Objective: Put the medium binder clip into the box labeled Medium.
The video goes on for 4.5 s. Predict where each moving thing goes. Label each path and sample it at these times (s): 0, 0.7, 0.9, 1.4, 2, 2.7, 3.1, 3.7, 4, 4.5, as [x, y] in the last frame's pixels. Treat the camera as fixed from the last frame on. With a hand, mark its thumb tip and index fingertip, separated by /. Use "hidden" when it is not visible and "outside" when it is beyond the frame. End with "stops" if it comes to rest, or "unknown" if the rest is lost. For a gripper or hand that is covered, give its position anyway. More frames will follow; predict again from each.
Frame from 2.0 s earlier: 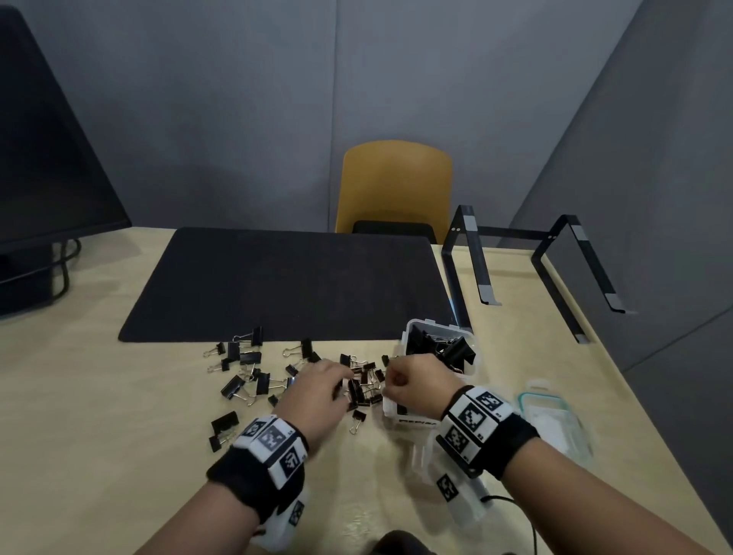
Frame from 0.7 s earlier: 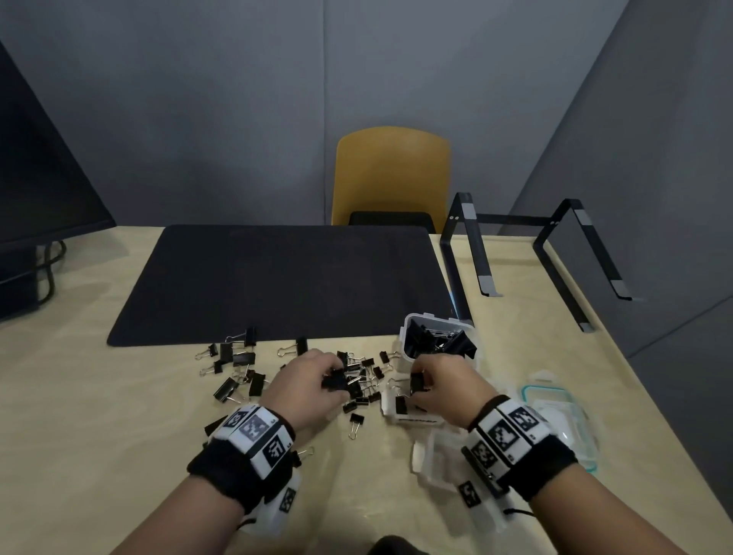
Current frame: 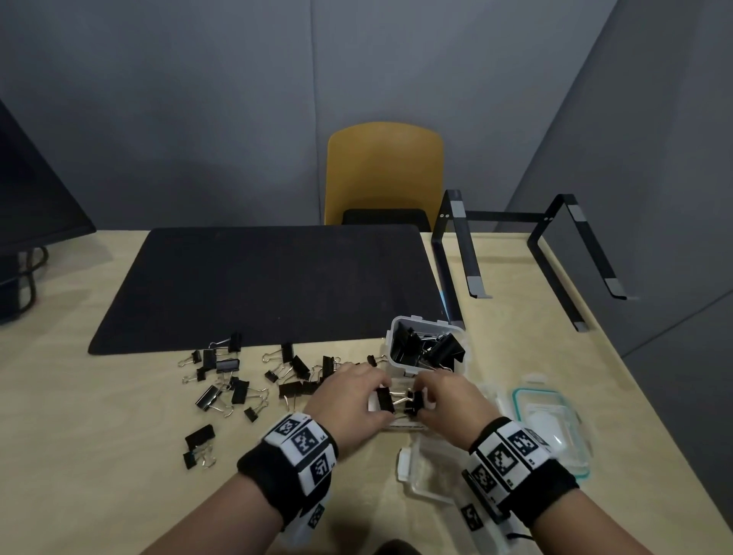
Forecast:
medium black binder clip: [290, 389] [290, 389] [290, 389] [290, 389] [285, 386] [295, 373] [329, 372] [381, 386] [395, 396] [393, 400]
medium black binder clip: [328, 366] [328, 366] [328, 366] [328, 366] [324, 367] [356, 344] [409, 376] [419, 397] stops
left hand: [398, 408]/[396, 376] [404, 405]/[404, 385] [401, 400]/[398, 381] [301, 391]/[301, 366] [293, 384]/[290, 374] [300, 375]/[306, 365] [339, 373]/[343, 372] [384, 387]/[388, 376] [398, 393]/[402, 385] [400, 404]/[399, 378]
right hand: [420, 404]/[412, 389] [422, 402]/[416, 406] [418, 402]/[414, 402] [351, 391]/[348, 389] [335, 372]/[323, 353] [347, 356]/[343, 336] [403, 388]/[399, 378] [422, 404]/[409, 394] [427, 400]/[415, 386] [424, 398]/[410, 390]

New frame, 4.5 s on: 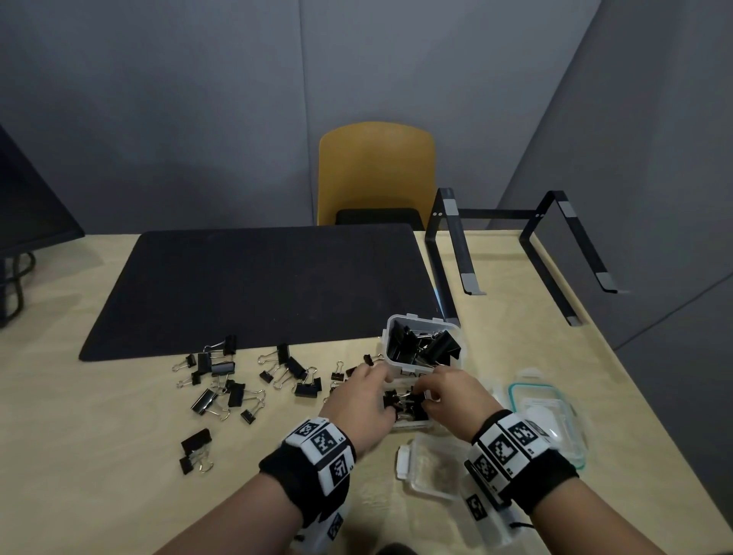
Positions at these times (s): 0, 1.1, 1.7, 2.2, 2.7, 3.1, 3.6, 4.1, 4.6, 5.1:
medium black binder clip: [297, 368] [297, 368] [297, 368] [297, 368] [297, 369] [297, 370] [308, 368] [319, 365] [402, 377] [449, 382]
medium black binder clip: [306, 390] [306, 390] [306, 390] [306, 390] [303, 390] [300, 390] [305, 382] [433, 383] [500, 401] [484, 406]
left hand: [398, 402]/[395, 377] [392, 404]/[393, 400] [392, 384]/[379, 391] [392, 403]/[396, 391] [325, 378]/[333, 368] [285, 371]/[303, 352] [288, 366]/[295, 369] [317, 361]/[329, 354] [396, 367]/[406, 360] [442, 373]/[455, 365]
right hand: [421, 396]/[407, 388] [425, 402]/[418, 397] [419, 392]/[411, 384] [422, 394]/[411, 384] [363, 379]/[358, 373] [314, 390]/[311, 380] [311, 388]/[310, 374] [437, 384]/[425, 379] [499, 391]/[494, 388] [497, 392]/[486, 383]

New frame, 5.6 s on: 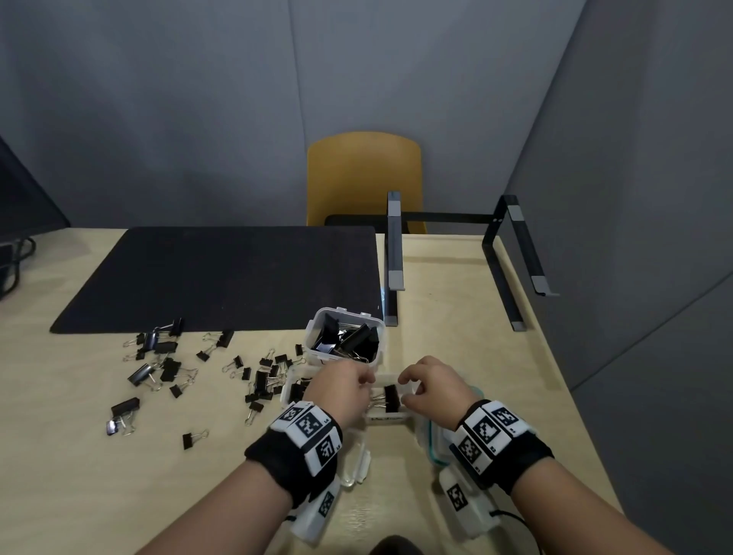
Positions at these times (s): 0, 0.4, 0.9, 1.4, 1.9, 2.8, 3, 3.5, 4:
medium black binder clip: [376, 388] [393, 401] hidden hidden hidden hidden hidden hidden hidden
medium black binder clip: [226, 338] [226, 338] [226, 338] [226, 338] [231, 333] [282, 340] [296, 346] [324, 362] [355, 368]
medium black binder clip: [261, 382] [261, 382] [261, 382] [261, 382] [255, 374] [357, 342] [379, 361] [380, 388] [396, 398]
left hand: [368, 377]/[378, 374] [365, 382]/[367, 368] [264, 382]/[270, 372] [207, 364]/[214, 350] [219, 343]/[235, 320] [289, 348]/[289, 332] [308, 354]/[305, 343] [329, 374]/[332, 351] [364, 380]/[363, 356]
right hand: [400, 392]/[395, 377] [400, 390]/[394, 376] [334, 380]/[330, 374] [261, 373]/[258, 366] [252, 379]/[257, 367] [349, 353]/[346, 340] [369, 370]/[374, 351] [377, 395]/[386, 387] [402, 377]/[398, 373]

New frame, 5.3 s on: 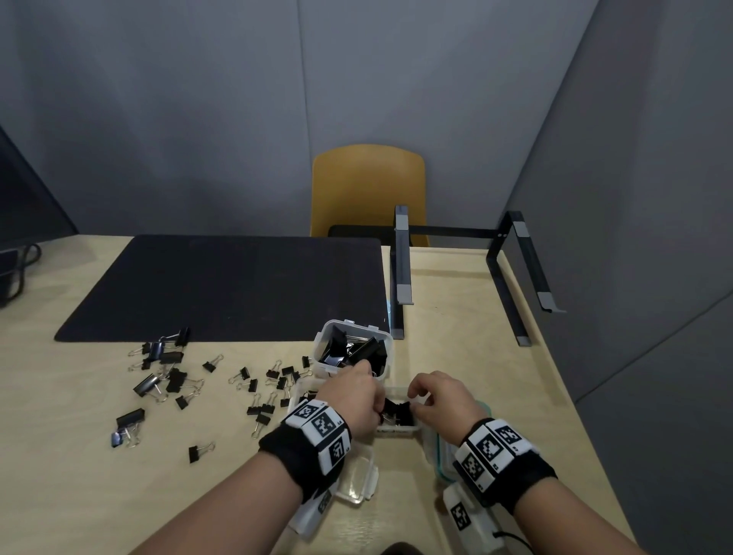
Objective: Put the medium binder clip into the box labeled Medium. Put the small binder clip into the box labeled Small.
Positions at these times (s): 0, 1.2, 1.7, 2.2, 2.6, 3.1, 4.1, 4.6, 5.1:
medium black binder clip: [147, 386] [147, 386] [147, 386] [147, 386] [147, 386] [149, 381] [175, 374] [258, 362] [335, 379]
medium black binder clip: [176, 381] [176, 381] [176, 381] [176, 381] [176, 381] [176, 381] [206, 357] [306, 347] [408, 375]
left hand: [378, 408]/[383, 406] [385, 424]/[383, 422] [396, 420]/[389, 405] [351, 389]/[353, 377] [239, 382]/[245, 375] [131, 397]/[157, 370] [175, 386]/[181, 364] [268, 374]/[264, 357] [344, 392]/[344, 370]
right hand: [413, 401]/[407, 394] [406, 403]/[403, 398] [407, 404]/[402, 397] [383, 387]/[381, 379] [300, 369]/[299, 365] [216, 373]/[217, 369] [196, 368]/[204, 345] [299, 350]/[298, 350] [404, 373]/[404, 369]

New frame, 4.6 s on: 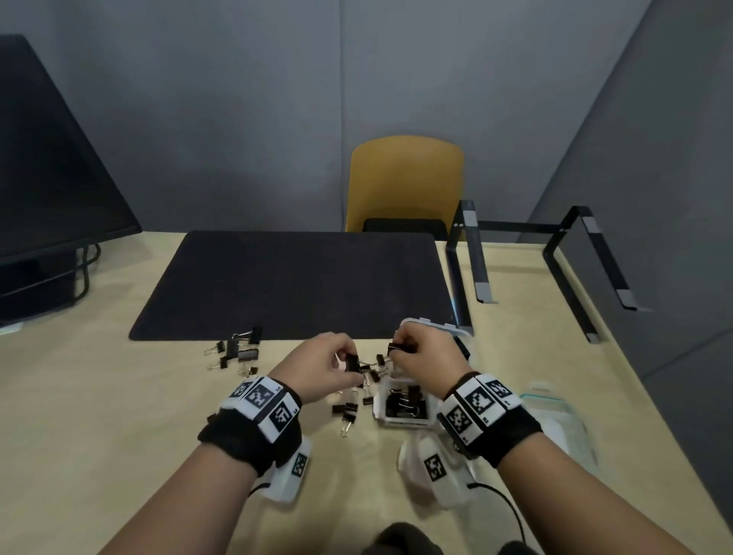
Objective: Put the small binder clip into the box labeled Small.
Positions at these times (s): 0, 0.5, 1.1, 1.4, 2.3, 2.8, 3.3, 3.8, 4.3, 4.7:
medium black binder clip: [353, 363] [431, 379] [451, 392] [471, 405] hidden hidden hidden hidden hidden hidden
medium black binder clip: [401, 348] [498, 375] [495, 402] [494, 407] hidden hidden hidden hidden hidden hidden
medium black binder clip: [233, 348] [233, 348] [233, 348] [233, 348] [233, 348] [235, 348] [237, 348] [241, 350] [260, 352] [283, 353]
medium black binder clip: [249, 355] [249, 355] [249, 355] [249, 355] [249, 355] [249, 355] [249, 355] [268, 357] [294, 366] [321, 354]
left hand: [366, 375]/[359, 357] [443, 392]/[437, 370] [463, 405]/[459, 377] [480, 417]/[476, 384] [374, 375]/[375, 370] [240, 370]/[242, 355] [234, 357]/[238, 339] [246, 359]/[242, 342] [263, 361]/[261, 339] [290, 360]/[284, 341]
right hand: [393, 350]/[393, 351] [495, 373]/[491, 369] [499, 396]/[492, 390] [498, 396]/[491, 392] [431, 379]/[426, 379] [314, 373]/[310, 369] [269, 358]/[264, 342] [271, 359]/[274, 348] [294, 371]/[301, 357] [322, 355]/[319, 345]

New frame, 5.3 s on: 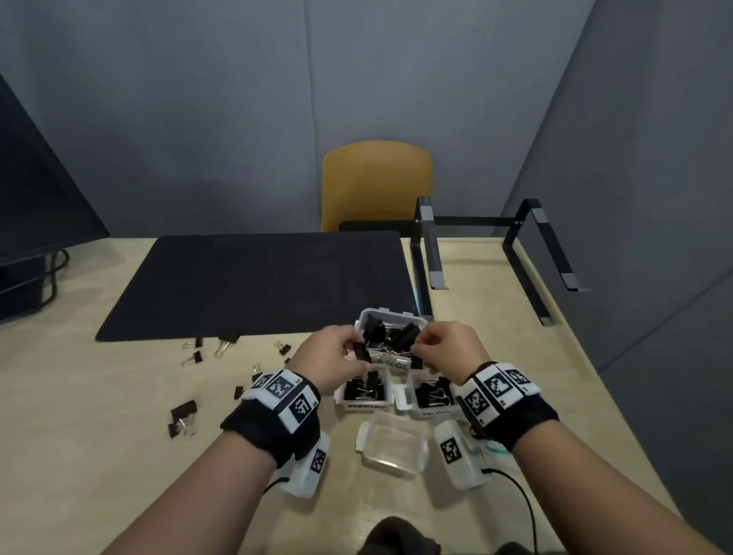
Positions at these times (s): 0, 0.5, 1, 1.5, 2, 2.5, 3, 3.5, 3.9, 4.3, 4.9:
medium black binder clip: [361, 352] [412, 374] [424, 385] [427, 391] [435, 392] [428, 391] hidden hidden hidden hidden hidden
medium black binder clip: [417, 360] [458, 387] [459, 389] [447, 387] [447, 388] [446, 388] hidden hidden hidden hidden hidden
medium black binder clip: [229, 338] [229, 338] [229, 338] [229, 338] [229, 338] [229, 338] [229, 338] [229, 338] [229, 338] [248, 342] [279, 349]
medium black binder clip: [183, 410] [183, 410] [183, 410] [183, 410] [183, 410] [183, 410] [183, 410] [189, 398] [193, 388] [191, 373] [224, 355]
left hand: [371, 361]/[366, 343] [417, 384]/[413, 358] [432, 389]/[429, 366] [428, 388]/[430, 378] [436, 382]/[426, 384] [430, 391]/[424, 375] [319, 373]/[324, 363] [196, 414]/[200, 387] [196, 393]/[197, 386] [202, 379]/[199, 369] [235, 358]/[240, 352]
right hand: [414, 347]/[417, 353] [457, 374]/[461, 378] [456, 379]/[461, 383] [448, 387]/[440, 378] [449, 392]/[441, 379] [448, 386]/[439, 376] [363, 370]/[357, 363] [266, 375]/[264, 368] [235, 355]/[231, 341] [233, 360]/[222, 347] [269, 350]/[273, 343]

